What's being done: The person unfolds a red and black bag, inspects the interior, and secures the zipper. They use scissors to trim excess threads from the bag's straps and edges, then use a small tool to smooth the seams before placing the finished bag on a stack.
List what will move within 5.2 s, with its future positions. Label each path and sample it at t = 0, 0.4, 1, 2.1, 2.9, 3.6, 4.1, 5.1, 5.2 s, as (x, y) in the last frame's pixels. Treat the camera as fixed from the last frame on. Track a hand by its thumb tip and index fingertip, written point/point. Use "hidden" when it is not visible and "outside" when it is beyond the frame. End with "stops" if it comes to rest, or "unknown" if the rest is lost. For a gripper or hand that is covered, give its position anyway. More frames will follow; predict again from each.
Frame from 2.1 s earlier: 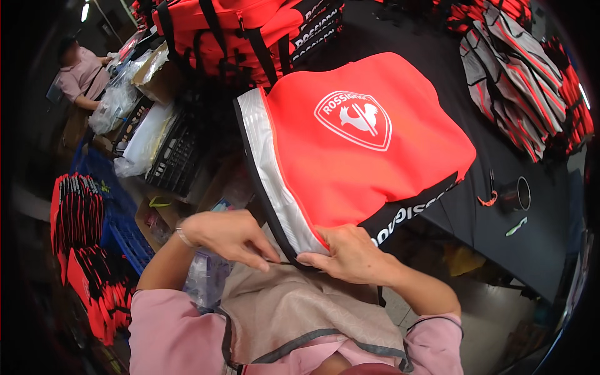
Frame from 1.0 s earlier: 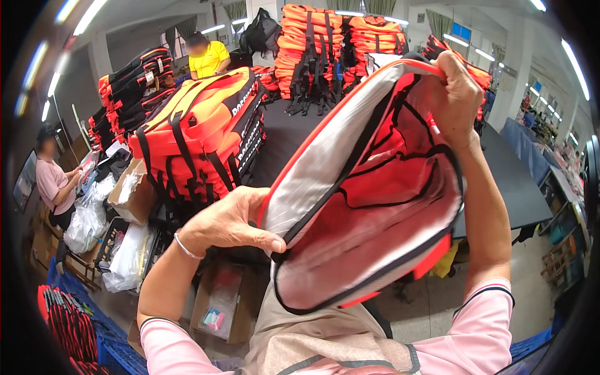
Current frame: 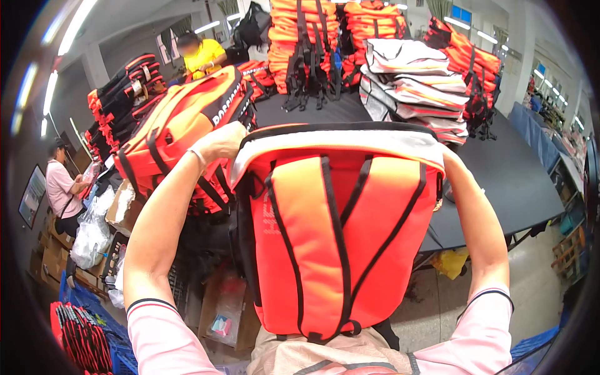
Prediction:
red and black backpack: (336, 230) (341, 220) (343, 225) (321, 226) (324, 229) (333, 225) (330, 224) (349, 230) (352, 231)
left hand: (251, 156)/(242, 151) (265, 152)/(266, 147) (262, 154)/(265, 150) (254, 151)/(251, 146) (244, 152)/(244, 125) (224, 168)/(220, 146) (235, 161)/(229, 141) (362, 169)/(368, 135) (366, 159)/(371, 131)
right hand: (409, 126)/(407, 127) (407, 139)/(405, 143) (403, 163)/(404, 162) (270, 148)/(280, 136) (279, 140)/(280, 138) (393, 141)/(395, 136) (394, 154)/(400, 145) (382, 168)/(393, 150) (384, 168)/(397, 151)

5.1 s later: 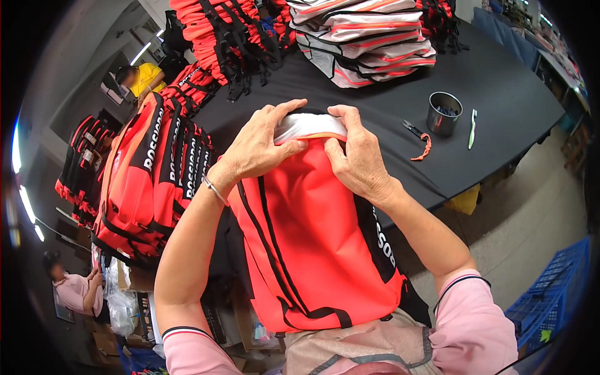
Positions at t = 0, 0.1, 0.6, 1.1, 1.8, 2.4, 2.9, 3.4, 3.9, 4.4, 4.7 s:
red and black backpack: (314, 230) (317, 231) (315, 239) (316, 239) (310, 258) (313, 264) (311, 259) (322, 257) (322, 261) (316, 254) (326, 243)
left hand: (304, 150)/(299, 103) (302, 138)/(296, 99) (291, 139)/(281, 163) (310, 177)/(305, 180) (312, 224)/(331, 223) (302, 226)/(290, 204) (313, 268)/(323, 245) (337, 272)/(332, 264) (319, 239)/(301, 196) (304, 167)/(325, 177) (292, 160)/(323, 156)
right hand: (330, 138)/(336, 110) (331, 139)/(341, 111) (333, 145)/(322, 160) (329, 124)/(313, 145) (295, 163)/(296, 160) (309, 164)/(306, 169) (305, 192)/(303, 194) (287, 220)/(285, 212) (294, 160)/(284, 164) (302, 145)/(289, 149) (308, 130)/(298, 128)

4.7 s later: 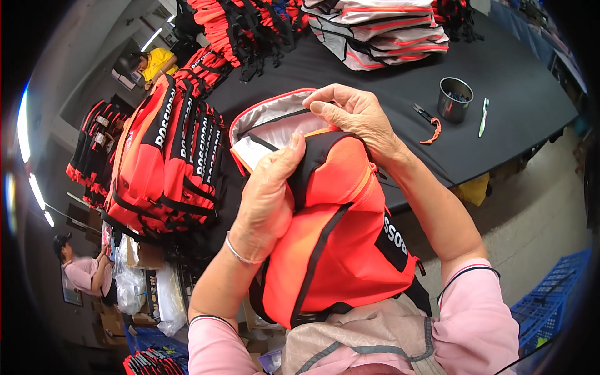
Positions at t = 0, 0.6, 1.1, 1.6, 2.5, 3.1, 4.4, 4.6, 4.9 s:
red and black backpack: (328, 216) (323, 221) (315, 220) (304, 203) (270, 228) (260, 248) (279, 240) (266, 232) (267, 223)
left hand: (296, 130)/(328, 129) (326, 200)/(334, 172) (298, 121)/(294, 113) (243, 97)/(249, 132) (147, 150)/(189, 152) (132, 192)/(176, 164) (167, 218)/(185, 230) (149, 236)/(166, 241) (145, 237)/(163, 233)
right hand: (314, 104)/(305, 103) (312, 122)/(306, 124) (310, 162)/(314, 117) (349, 93)/(349, 96) (260, 95)/(286, 82) (134, 173)/(178, 160) (161, 204)/(182, 190) (226, 144)/(242, 116) (262, 116)/(275, 100)

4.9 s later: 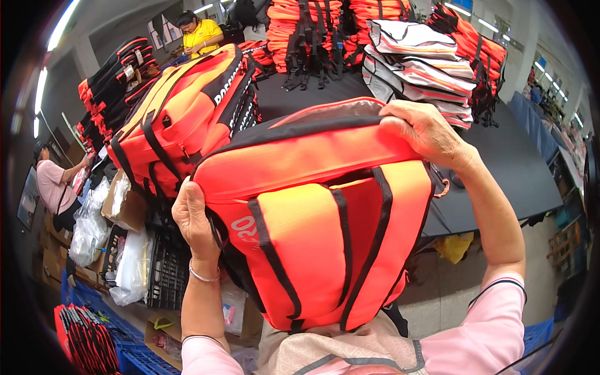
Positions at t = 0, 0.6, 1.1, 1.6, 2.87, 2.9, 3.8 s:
red and black backpack: (317, 216) (332, 206) (336, 227) (327, 248) (328, 252) (326, 253) (328, 244)
left hand: (188, 182)/(210, 186) (207, 146)/(224, 164) (278, 190)/(263, 174) (271, 221)/(254, 204) (312, 139)/(301, 120) (308, 140)/(297, 121) (373, 201)/(370, 179)
right hand: (383, 125)/(383, 119) (430, 121)/(424, 127) (383, 176)/(396, 160) (385, 150)/(392, 127) (341, 147)/(349, 136) (338, 148)/(345, 139) (438, 181)/(439, 172)

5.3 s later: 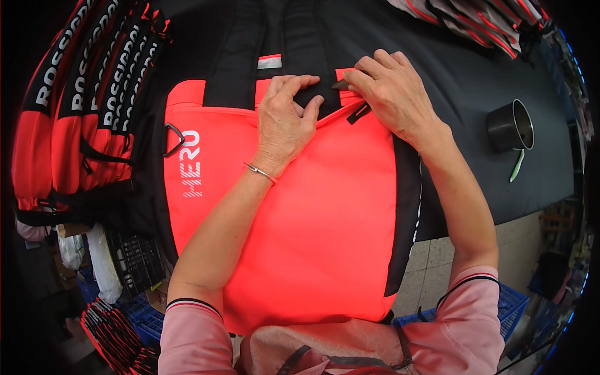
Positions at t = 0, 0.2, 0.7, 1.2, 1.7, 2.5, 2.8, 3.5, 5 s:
thread snips with orange cord: (352, 84) (356, 77) (372, 62) (372, 74) (364, 74) (362, 88) (350, 97) (365, 65) (326, 56)
left hand: (317, 100)/(315, 80) (317, 100)/(316, 80) (331, 89)/(330, 77) (327, 114)/(317, 120) (327, 129)/(320, 134) (321, 111)/(316, 114) (319, 109)/(312, 113) (352, 169)/(346, 167) (299, 129)/(295, 116)
right hand: (358, 85)/(357, 78) (359, 80)/(362, 72) (371, 66)/(370, 60) (368, 80)/(373, 68) (361, 82)/(364, 69) (360, 97)/(369, 85) (354, 102)/(361, 91) (352, 68)/(362, 60) (311, 60)/(315, 72)

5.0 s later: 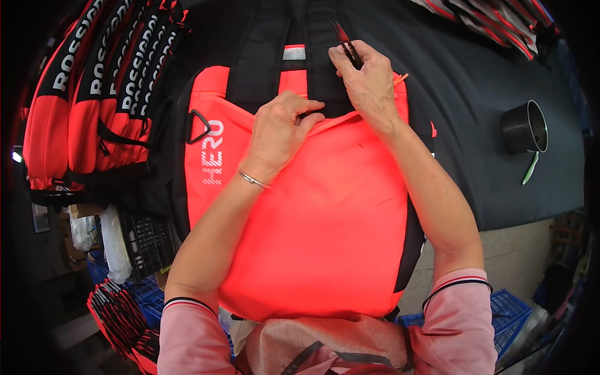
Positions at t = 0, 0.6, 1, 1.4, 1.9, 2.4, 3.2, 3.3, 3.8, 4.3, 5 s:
red and black backpack: (302, 192) (302, 194) (301, 194) (301, 192) (300, 188) (301, 192) (299, 193) (299, 193) (299, 193) (288, 195) (269, 210)
thread snips with orange cord: (349, 48) (350, 49) (346, 48) (327, 68) (328, 100) (334, 87) (355, 106) (361, 104) (358, 93) (288, 65) (306, 64)
left hand: (320, 118)/(316, 105) (295, 108)/(292, 107) (315, 111)/(312, 101) (302, 103)/(296, 105) (300, 99)/(294, 102) (316, 120)/(311, 121) (248, 145)/(238, 144) (252, 145)/(238, 147) (235, 122)/(223, 123) (231, 130)/(193, 105) (205, 213)/(200, 195)
right hand: (334, 50)/(337, 63) (331, 51)/(337, 65) (330, 51)/(334, 64) (319, 75)/(334, 62) (329, 104)/(339, 94) (329, 89)/(345, 87) (342, 101)/(358, 100) (343, 102)/(357, 101) (341, 93)/(356, 96) (269, 72)/(301, 53) (284, 66)/(295, 63)

